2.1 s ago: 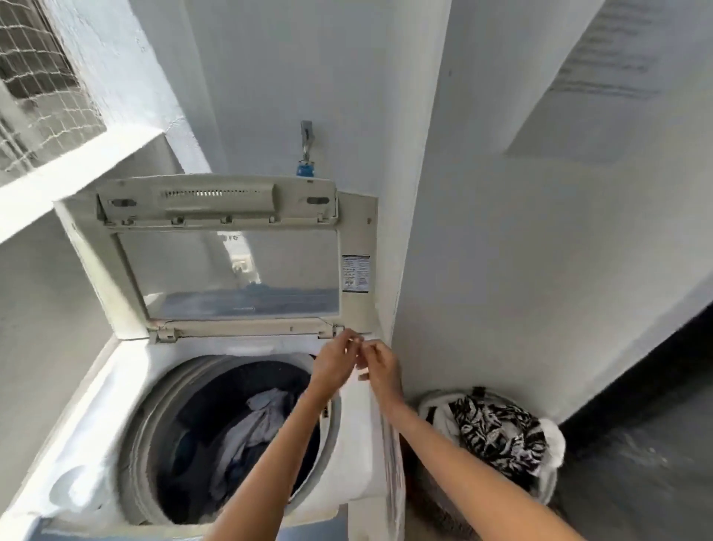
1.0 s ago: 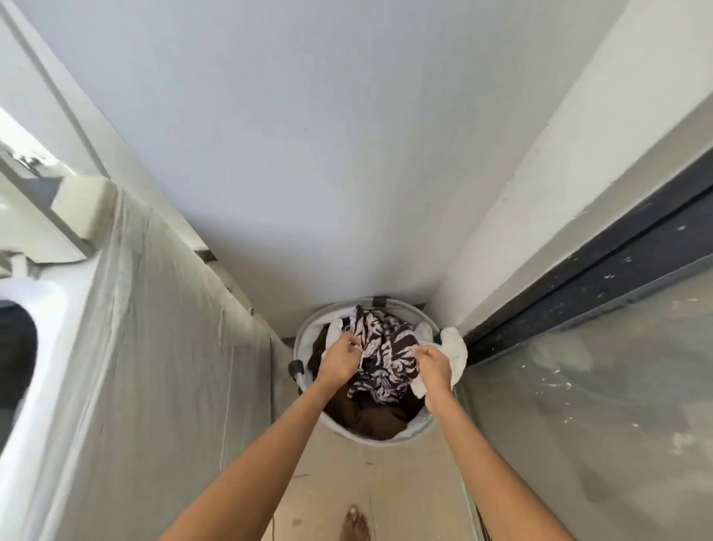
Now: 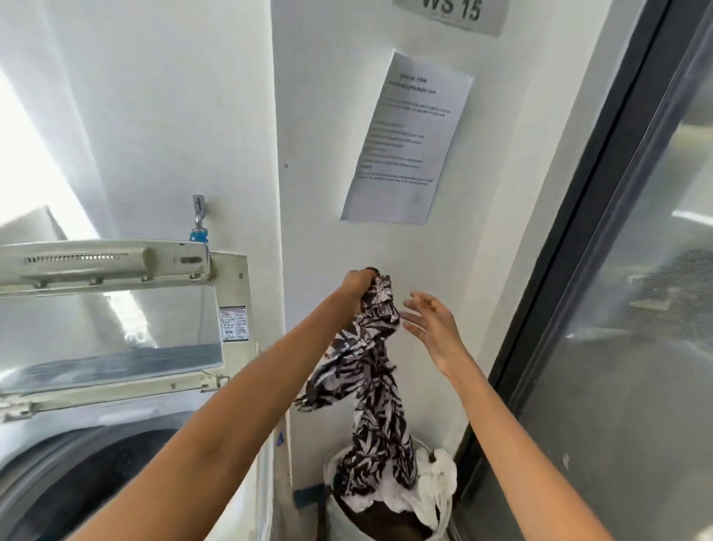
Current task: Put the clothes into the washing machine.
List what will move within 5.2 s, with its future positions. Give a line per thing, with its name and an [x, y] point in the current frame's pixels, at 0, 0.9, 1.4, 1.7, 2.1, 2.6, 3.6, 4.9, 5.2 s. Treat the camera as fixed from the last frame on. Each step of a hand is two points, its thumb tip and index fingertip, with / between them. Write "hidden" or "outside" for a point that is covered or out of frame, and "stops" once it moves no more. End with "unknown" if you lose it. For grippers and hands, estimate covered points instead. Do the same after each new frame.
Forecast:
black and white leaf-print pants: [370, 379] [399, 360] [386, 369] [366, 350] [359, 333] [357, 336] [241, 364] outside [28, 448]
left hand: [375, 278]/[378, 282] [367, 232]/[365, 237] [395, 264]/[383, 258] [373, 210]/[366, 211] [313, 190]/[300, 190] [359, 205]/[362, 207] [115, 304]/[121, 315] outside outside
right hand: [411, 298]/[408, 296] [397, 252]/[393, 246] [393, 255]/[389, 249] [399, 297]/[399, 287] [430, 207]/[436, 194] [383, 180]/[378, 165] [219, 270]/[200, 240] [26, 288]/outside [106, 422]/[88, 405]

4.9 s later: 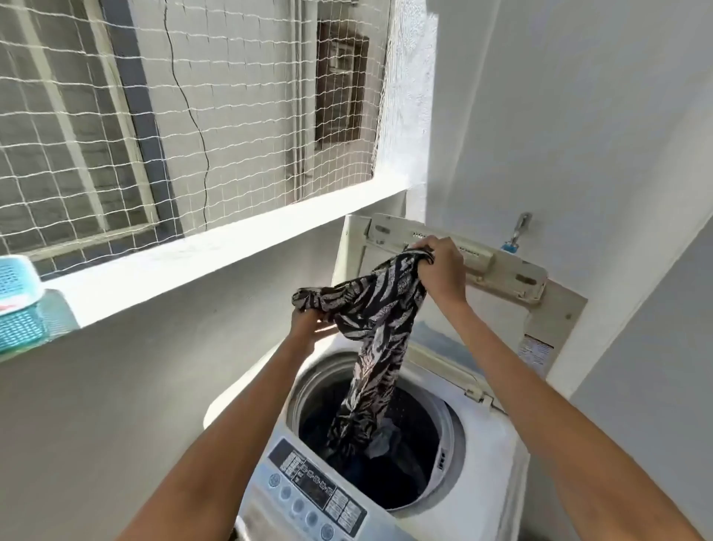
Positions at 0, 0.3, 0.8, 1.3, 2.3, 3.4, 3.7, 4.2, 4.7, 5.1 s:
black and white leaf-print pants: [381, 335] [375, 365] [361, 443] [380, 478] stops
left hand: [325, 312]/[330, 305] [305, 322]/[303, 304] [336, 387]/[343, 386] [391, 419]/[395, 419] outside outside/[672, 480] outside outside outside outside
right hand: [425, 260]/[414, 247] [405, 374]/[398, 352] [383, 447]/[375, 438] [417, 440]/[411, 428] outside outside outside outside outside outside

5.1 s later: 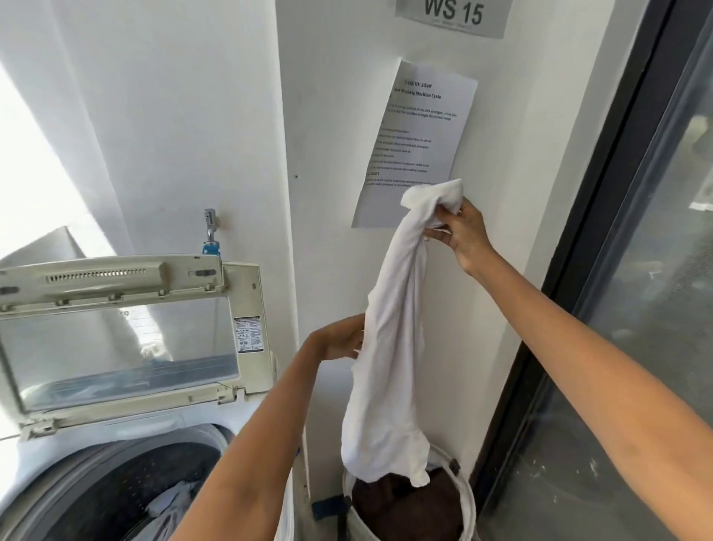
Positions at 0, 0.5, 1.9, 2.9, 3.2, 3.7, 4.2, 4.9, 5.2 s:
white shirt: [392, 340] [384, 382] [311, 333] [2, 292] [57, 374] [122, 504] outside [162, 536] [162, 536]
left hand: [382, 320]/[390, 332] [380, 275]/[372, 285] [293, 221]/[293, 218] outside outside [39, 471]/[39, 466] [142, 493]/[139, 501] [377, 432]/[383, 433] [412, 485]/[416, 483]
right hand: [430, 206]/[432, 197] [430, 304]/[409, 277] [334, 284]/[336, 232] [47, 251]/[57, 261] [66, 343]/[78, 345] [180, 472]/[182, 472] [157, 517]/[155, 511] [383, 429]/[379, 437] [423, 486]/[417, 491]

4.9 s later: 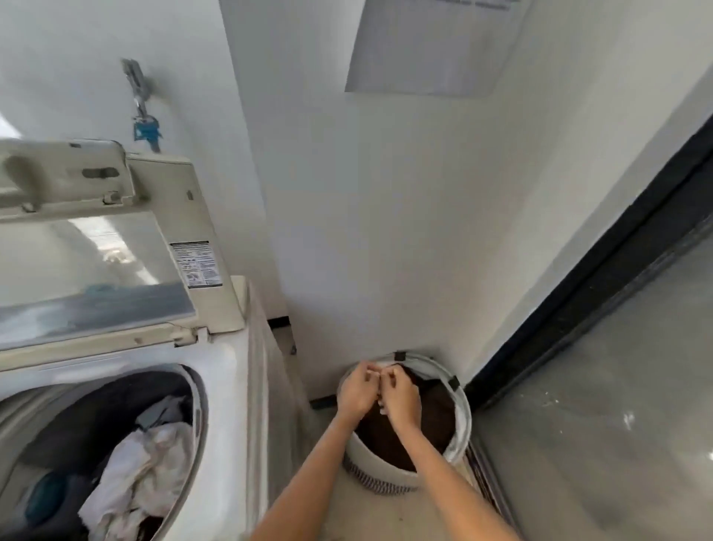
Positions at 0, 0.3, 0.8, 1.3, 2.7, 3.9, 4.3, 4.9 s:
brown jacket: [418, 426] [418, 426] [400, 421] [403, 417] [415, 398] [410, 412] [409, 382] [432, 388]
left hand: [374, 376]/[382, 377] [409, 412]/[415, 410] [394, 407]/[392, 407] [388, 399]/[378, 382] [388, 370]/[389, 374] [389, 374]/[386, 370] [384, 353]/[379, 346] [420, 332]/[412, 337]
right hand: [382, 373]/[377, 381] [421, 412]/[414, 416] [437, 399]/[435, 394] [427, 372]/[426, 370] [375, 402]/[397, 382] [392, 367]/[400, 373] [415, 311]/[418, 318] [492, 248]/[499, 271]

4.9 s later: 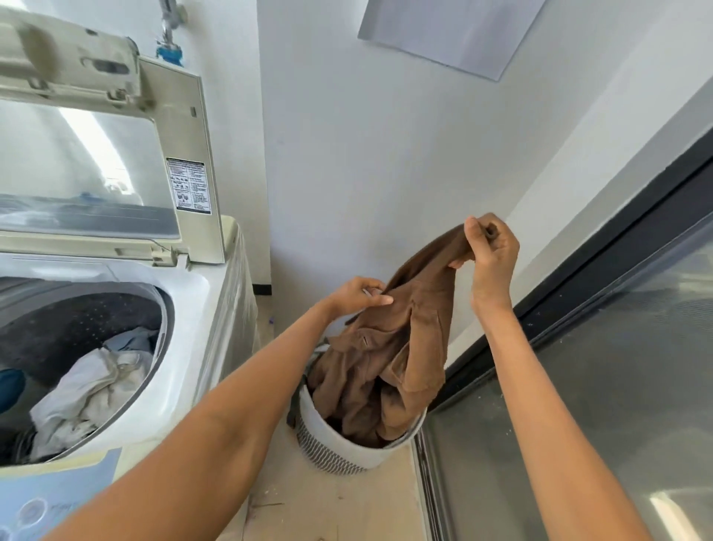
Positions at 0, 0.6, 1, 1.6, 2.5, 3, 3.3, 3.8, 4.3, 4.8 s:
brown jacket: [388, 346] [403, 335] [367, 315] [352, 264] [357, 319] [294, 277] [321, 259] [367, 254] [345, 268] [94, 57]
left hand: [391, 301]/[382, 305] [368, 224]/[367, 231] [364, 128]/[366, 139] outside outside [431, 2]/outside outside outside outside outside
right hand: [466, 217]/[468, 239] [523, 157]/[527, 185] [500, 159]/[509, 180] [516, 49]/[546, 85] [506, 37]/outside outside outside [369, 174]/[474, 104] [425, 77]/[443, 36] unknown

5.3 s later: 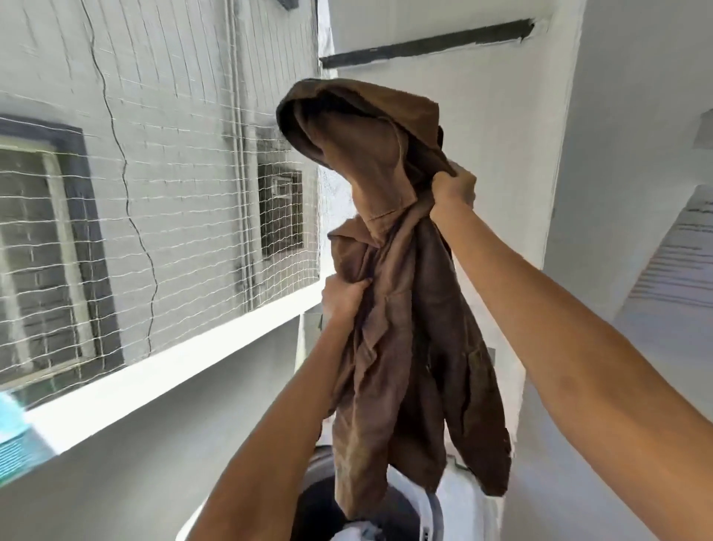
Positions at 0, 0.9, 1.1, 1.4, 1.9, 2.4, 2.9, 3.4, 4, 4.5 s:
brown jacket: [401, 301] [358, 429] [349, 451] [343, 471] [338, 488] [341, 526] outside outside outside hidden
left hand: [372, 278]/[351, 278] [343, 429]/[342, 420] [329, 419]/[325, 414] [319, 383]/[321, 395] [307, 451]/[303, 428] outside outside [376, 479]/[378, 477] outside outside
right hand: [442, 182]/[438, 163] [390, 357]/[392, 341] [391, 394]/[391, 377] [379, 429]/[383, 413] [404, 438]/[401, 437] [353, 521]/[355, 501] outside [400, 497]/[394, 492] outside outside

